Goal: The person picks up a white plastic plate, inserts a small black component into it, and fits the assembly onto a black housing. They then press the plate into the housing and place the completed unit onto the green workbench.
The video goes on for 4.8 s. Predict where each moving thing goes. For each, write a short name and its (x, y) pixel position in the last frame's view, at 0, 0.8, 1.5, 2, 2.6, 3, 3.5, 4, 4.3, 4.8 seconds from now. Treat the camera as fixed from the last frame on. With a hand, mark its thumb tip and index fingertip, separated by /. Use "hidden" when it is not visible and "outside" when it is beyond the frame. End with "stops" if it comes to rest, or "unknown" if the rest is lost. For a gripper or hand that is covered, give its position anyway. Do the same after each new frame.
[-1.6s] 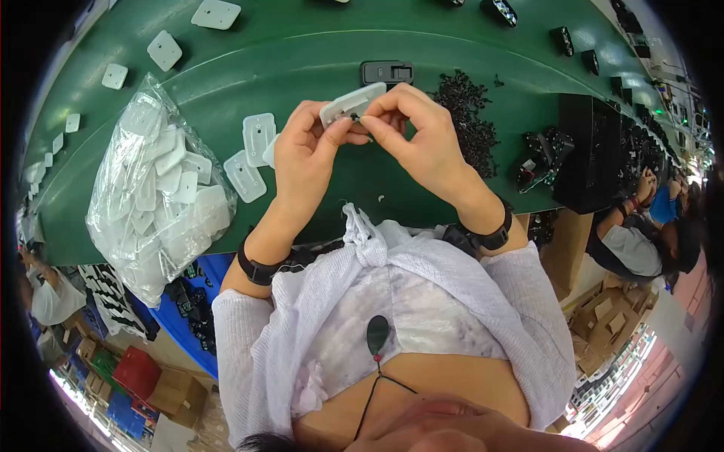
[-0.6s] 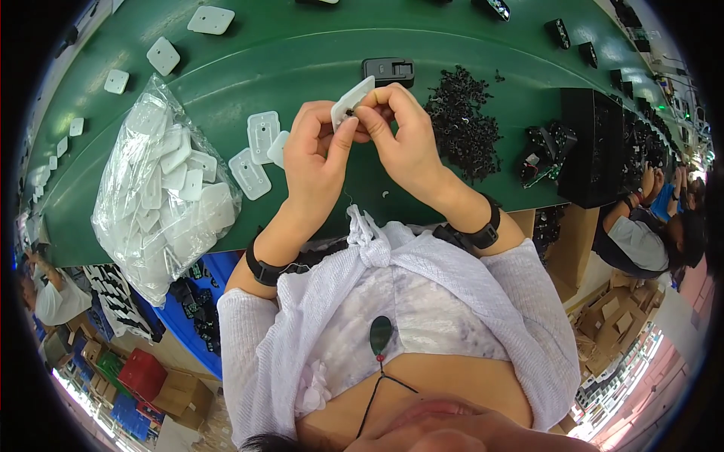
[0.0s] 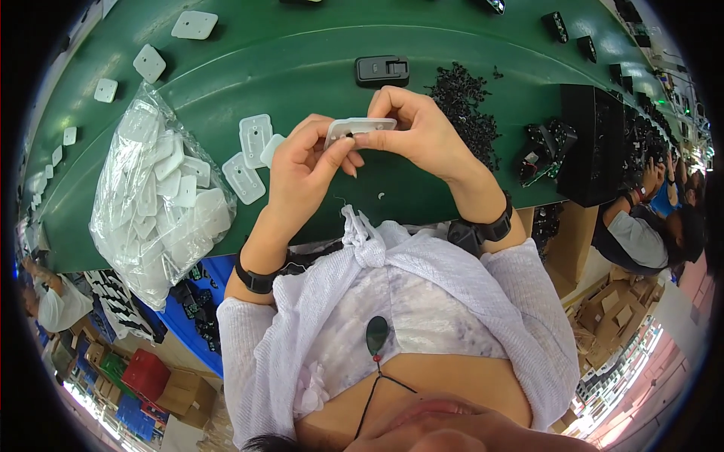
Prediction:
white plastic plate: (360, 128) (339, 95) hidden hidden (336, 60) outside hidden hidden hidden hidden
white plastic plate: (256, 139) (256, 139) (256, 139) (256, 139) (256, 139) (256, 139) (256, 139) (253, 122) (331, 122) (361, 101)
black plastic housing: (382, 71) (389, 56) (332, 100) (337, 90) (327, 37) hidden hidden hidden hidden hidden
small black pin: (350, 134) (337, 94) hidden hidden hidden hidden hidden hidden hidden hidden
left hand: (346, 140)/(352, 132) (328, 115)/(322, 75) (296, 128)/(326, 88) (321, 114)/(323, 77) (328, 99)/(323, 83) (235, 133)/(223, 113) (261, 146)/(242, 111) (246, 130)/(235, 130) (315, 127)/(327, 113) (353, 107)/(363, 98)
right hand: (357, 140)/(370, 128) (402, 68)/(396, 41) (353, 108)/(336, 84) (340, 87)/(329, 65) (337, 55)/(342, 18) outside outside (443, 66)/(445, 57) (439, 68)/(441, 66) (370, 99)/(373, 86)

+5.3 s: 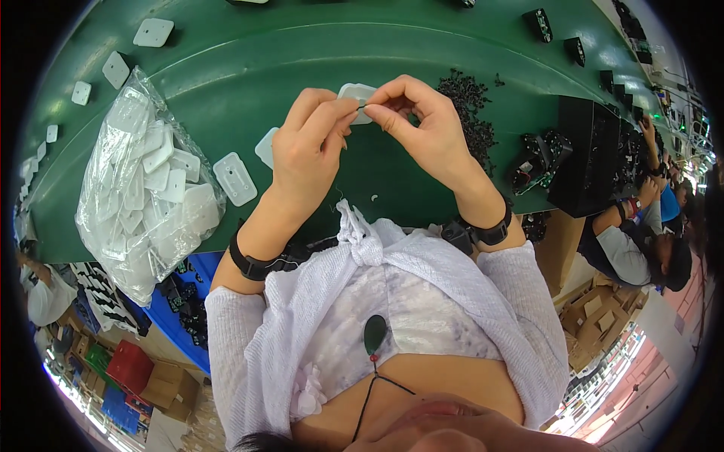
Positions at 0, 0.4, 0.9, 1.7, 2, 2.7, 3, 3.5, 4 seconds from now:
white plastic plate: (358, 102) (359, 102) (350, 114) (337, 90) (334, 90) (347, 80) (352, 79) (362, 78) (373, 76)
black plastic housing: hidden hidden hidden hidden (384, 4) (368, 62) (349, 78) (347, 79) (368, 51)
small black pin: (361, 107) (352, 109) (344, 119) (333, 84) (331, 83) hidden hidden hidden hidden
left hand: (345, 112)/(353, 103) (345, 120)/(345, 111) (336, 124)/(333, 121) (324, 61)/(324, 57) (343, 99)/(315, 61) (323, 82)/(333, 35) (301, 92)/(335, 60) (316, 102)/(338, 66) (352, 86)/(347, 76)
right hand: (369, 113)/(371, 104) (364, 115)/(370, 113) (363, 109)/(381, 101) outside (378, 9)/outside (379, 73)/(373, 43) (360, 87)/(351, 60) (366, 93)/(351, 69) (383, 72)/(376, 38)

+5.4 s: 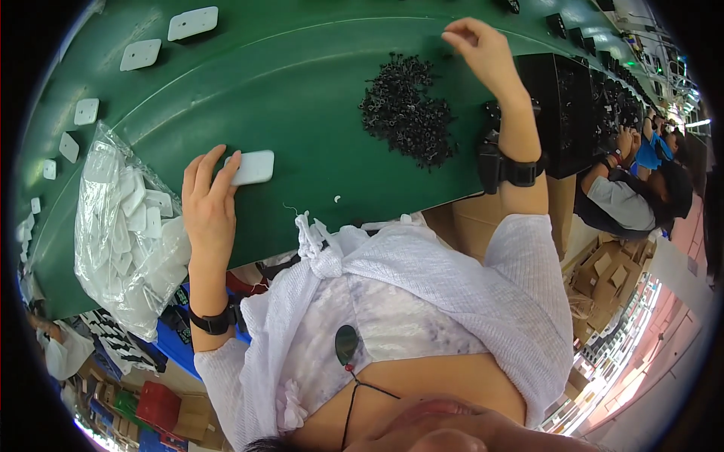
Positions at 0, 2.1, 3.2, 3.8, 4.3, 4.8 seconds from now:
white plastic plate: (249, 167) (306, 112) (271, 109) (279, 104) (281, 97) (284, 91)
black plastic housing: hidden hidden hidden (312, 67) (292, 98) (297, 94)
small black pin: hidden (302, 123) (264, 102) (278, 101) hidden hidden
left hand: (225, 181)/(235, 153) (295, 128)/(293, 128) (272, 99)/(246, 84) (257, 125)/(254, 86) (248, 140)/(261, 98) (268, 127)/(260, 87)
right hand: (445, 36)/(450, 27) (313, 129)/(316, 119) outside (319, 81)/(301, 54) (294, 112)/(270, 94) (295, 96)/(272, 73)

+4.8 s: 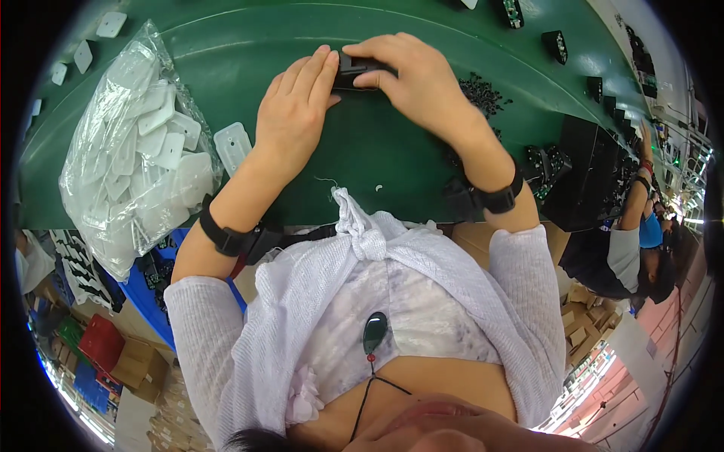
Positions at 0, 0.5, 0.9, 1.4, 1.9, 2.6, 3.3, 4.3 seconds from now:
white plastic plate: (353, 64) (359, 59) outside outside outside stops
white plastic plate: (233, 148) (233, 148) (248, 152) (261, 152) (322, 108) (356, 112) (390, 108) (388, 98)
black plastic housing: (356, 72) (353, 32) (395, 11) outside outside stops
small black pin: hidden hidden hidden hidden hidden hidden (396, 105) (380, 104)
left hand: (325, 93)/(338, 51) (341, 77)/(340, 68) (249, 144)/(243, 105) (252, 155)/(243, 125) (319, 113)/(316, 109) (342, 106)/(352, 84) (383, 106)/(393, 100) (370, 110)/(374, 106)
right hand: (367, 74)/(355, 43) (356, 60)/(356, 23) outside outside (474, 162)/(494, 136) (472, 106)/(478, 109) (402, 108)/(406, 95) (389, 107)/(400, 109)

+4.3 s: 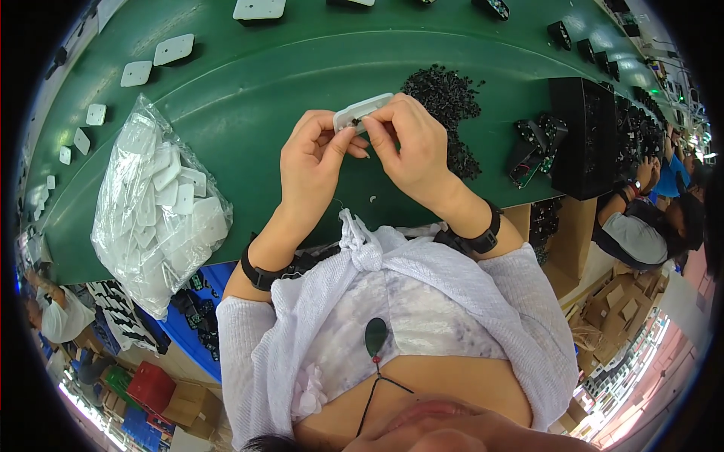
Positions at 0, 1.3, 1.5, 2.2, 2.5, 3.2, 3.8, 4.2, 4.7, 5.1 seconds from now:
white plastic plate: (363, 113) (368, 112) (321, 102) (326, 95) (321, 99) (329, 94) (336, 91) (335, 81) (404, 3) outside
black plastic housing: hidden hidden hidden (388, 43) (339, 74) (330, 97) (329, 71) (331, 54) outside outside
small black pin: (355, 121) (355, 115) (312, 98) (330, 94) hidden hidden hidden hidden hidden hidden
left hand: (349, 129)/(352, 124) (340, 117)/(350, 111) (295, 87)/(304, 82) (314, 114)/(311, 76) (296, 115)/(301, 74) (293, 128)/(314, 89) (329, 101)/(320, 89) (337, 94)/(336, 90) (211, 128)/(190, 129) (168, 182)/(140, 186)
right hand: (365, 122)/(375, 121) (362, 122)/(379, 115) (371, 50)/(382, 25) (393, 56)/(392, 20) (361, 87)/(350, 53) (351, 110)/(329, 83) (338, 95)/(331, 52) (336, 83)/(322, 48) (406, 1)/outside outside

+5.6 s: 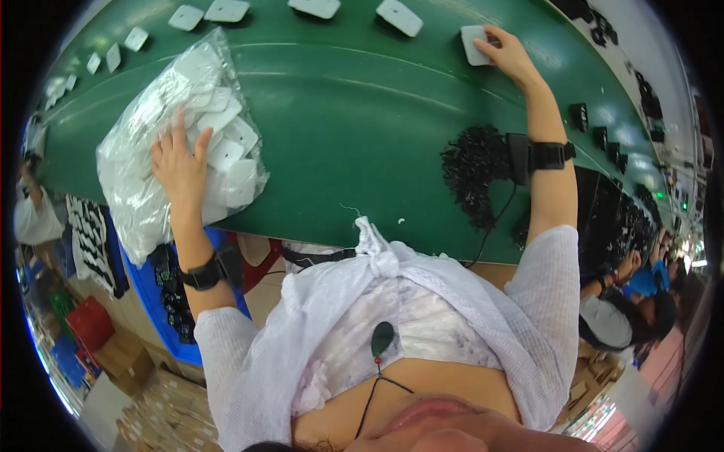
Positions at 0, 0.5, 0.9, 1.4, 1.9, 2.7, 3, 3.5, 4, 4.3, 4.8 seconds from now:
white plastic plate: (476, 45) (468, 44) (467, 42) (464, 37) (464, 37) (464, 37) (464, 37) (464, 37) (464, 37) hidden hidden
white plastic plate: hidden hidden (322, 81) (322, 81) (318, 76) (490, 129) (454, 114) (404, 133) (407, 150) (401, 152) (401, 164)
black plastic housing: (463, 47) (455, 49) (455, 48) (449, 42) hidden hidden hidden hidden hidden hidden hidden
small black pin: hidden hidden hidden hidden hidden hidden hidden hidden (411, 152) (400, 159) (395, 173)
pile of small black pins: (476, 172) (476, 172) (476, 172) (476, 172) (476, 172) (497, 167) (489, 156) stops
left hand: (209, 133)/(181, 110) (247, 158)/(236, 134) (337, 170)/(345, 151) (291, 112)/(268, 78) (321, 91)/(314, 61) (484, 136)/(494, 119) (447, 118)/(454, 108) (397, 132)/(402, 108) (400, 156)/(411, 147) (392, 165)/(394, 148) (391, 176)/(392, 169)
right hand: (470, 39)/(473, 27) (470, 39)/(475, 31) (471, 37)/(472, 29) (482, 56)/(481, 39) (523, 128)/(525, 113) (488, 152)/(509, 134) (472, 159)/(485, 150) (461, 154)/(461, 149) (418, 157)/(420, 153) (410, 166)/(415, 162) (397, 177)/(406, 174)

